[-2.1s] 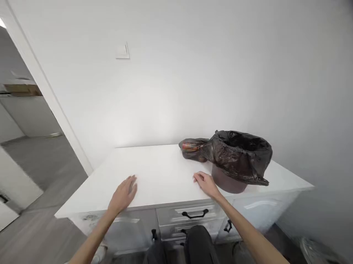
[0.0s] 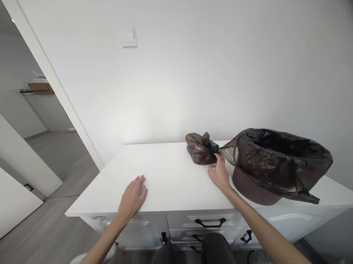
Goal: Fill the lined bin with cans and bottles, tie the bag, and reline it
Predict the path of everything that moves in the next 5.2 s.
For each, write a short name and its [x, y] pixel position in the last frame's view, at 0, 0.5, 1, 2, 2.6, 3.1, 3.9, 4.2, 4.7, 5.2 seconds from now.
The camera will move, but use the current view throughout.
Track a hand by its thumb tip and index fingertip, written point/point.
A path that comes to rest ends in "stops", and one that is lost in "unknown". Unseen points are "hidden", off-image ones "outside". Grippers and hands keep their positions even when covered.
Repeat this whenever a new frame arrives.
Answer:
loose black plastic bag: [201, 149] [195, 151] [188, 157] [189, 184] [196, 188] [200, 192] [206, 196] [208, 197] [199, 204] [198, 194]
left hand: [144, 187]/[145, 180] [144, 188]/[147, 180] [145, 188]/[147, 181] [173, 187]/[173, 186] [168, 181]/[166, 183] [181, 180]/[177, 181] [173, 182]/[165, 174] [204, 221]/[213, 207] [175, 214]/[175, 216] [177, 193]/[177, 186]

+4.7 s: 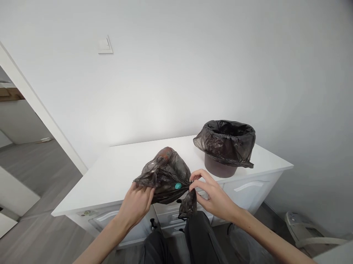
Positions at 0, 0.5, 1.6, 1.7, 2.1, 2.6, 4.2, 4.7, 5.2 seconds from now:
loose black plastic bag: [167, 180] [167, 174] [167, 175] [167, 174] [166, 177] [163, 178] [163, 178] [167, 174] [166, 173]
orange soda can: hidden hidden [152, 172] [152, 169] [135, 170] [111, 163] hidden [112, 163] [112, 163]
left hand: [154, 194]/[154, 198] [152, 177]/[153, 172] [154, 173]/[149, 163] [158, 170]/[150, 158] [134, 172]/[123, 160] [101, 165]/[110, 163] unknown
right hand: [199, 192]/[190, 193] [196, 174]/[191, 161] [191, 167]/[189, 164] [191, 167]/[190, 166] stops

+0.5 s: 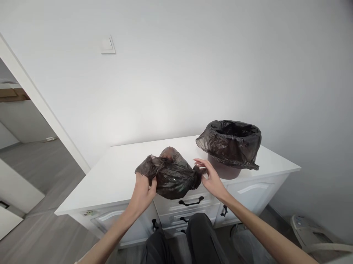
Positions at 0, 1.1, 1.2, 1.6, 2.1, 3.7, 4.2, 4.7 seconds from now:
orange soda can: hidden [154, 173] [154, 169] [137, 170] [114, 163] hidden [115, 163] [115, 163]
left hand: [155, 177]/[156, 173] [156, 173]/[151, 163] [160, 170]/[152, 158] [136, 173]/[125, 160] [104, 164]/[112, 162] unknown
right hand: [199, 175]/[194, 162] [194, 168]/[192, 164] [194, 167]/[193, 166] stops

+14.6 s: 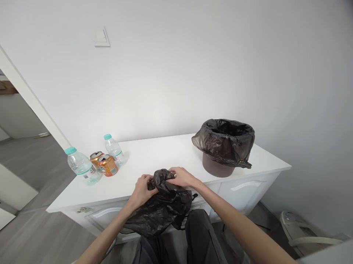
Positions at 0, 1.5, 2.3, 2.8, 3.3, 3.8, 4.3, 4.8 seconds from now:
loose black plastic bag: [161, 204] [153, 200] [160, 186] [162, 180] [155, 168] [158, 173] [158, 178] [159, 179]
right hand: [167, 183]/[167, 177] [188, 164]/[187, 160] [197, 189]/[186, 181] [194, 173]/[195, 182] [181, 172]/[183, 180] [191, 183]/[189, 178] [174, 174]/[175, 164] [158, 159]/[161, 156]

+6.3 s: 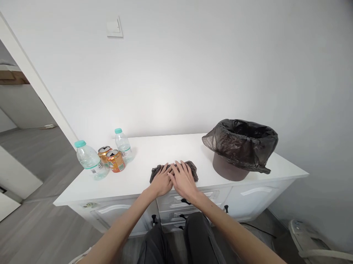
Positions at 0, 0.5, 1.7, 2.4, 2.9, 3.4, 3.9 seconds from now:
loose black plastic bag: [174, 172] [172, 174] [193, 147] stops
left hand: [174, 178]/[178, 168] [157, 173]/[159, 164] [157, 173]/[156, 165] stops
right hand: [172, 173]/[170, 164] [165, 182]/[171, 169] [192, 152]/[195, 146] [189, 164]/[193, 157] [189, 165]/[193, 158] [218, 160]/[208, 149] [238, 142]/[240, 139]

